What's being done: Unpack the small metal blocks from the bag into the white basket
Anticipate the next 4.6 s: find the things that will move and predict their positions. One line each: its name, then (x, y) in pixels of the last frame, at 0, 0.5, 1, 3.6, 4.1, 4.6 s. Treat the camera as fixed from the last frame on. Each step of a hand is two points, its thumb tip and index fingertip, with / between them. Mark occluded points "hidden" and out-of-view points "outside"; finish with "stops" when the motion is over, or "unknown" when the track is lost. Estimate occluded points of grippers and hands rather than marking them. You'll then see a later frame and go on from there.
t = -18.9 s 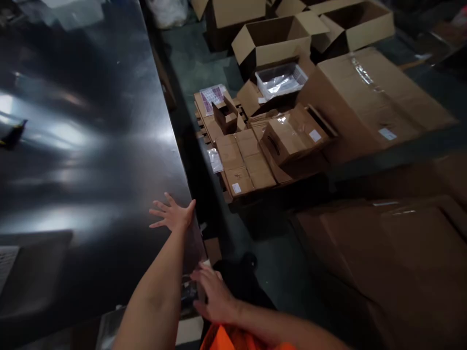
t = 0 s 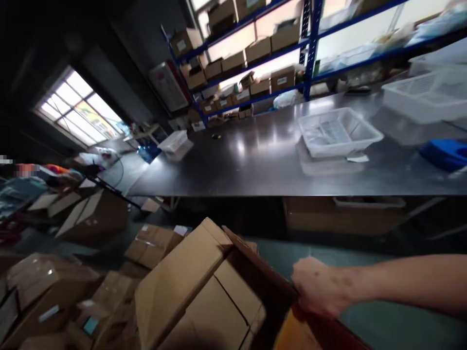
open cardboard box with yellow tape: (212, 297) (246, 221) (265, 178) hidden hidden (249, 129)

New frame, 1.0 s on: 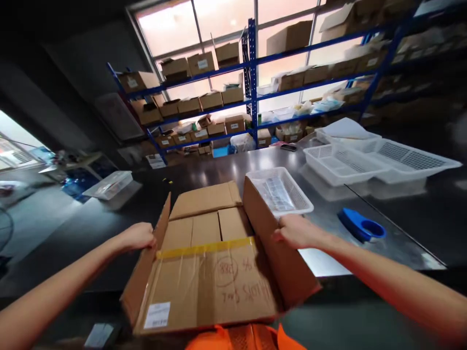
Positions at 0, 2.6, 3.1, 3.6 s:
open cardboard box with yellow tape: (208, 258) hidden hidden (198, 179)
right hand: (274, 235)/(289, 238) (303, 301)/(297, 282) (291, 238)/(287, 228) (288, 236)/(281, 227)

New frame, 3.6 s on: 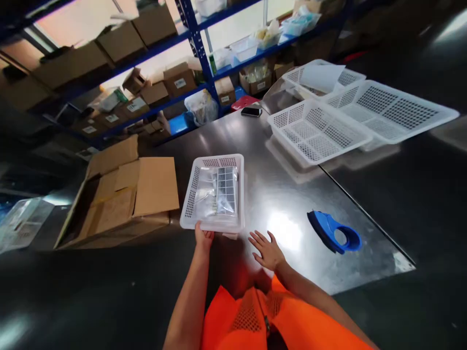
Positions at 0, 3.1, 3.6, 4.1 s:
clear plastic bag with gridded tray of metal blocks: (217, 193) (217, 193) (210, 287) (212, 270)

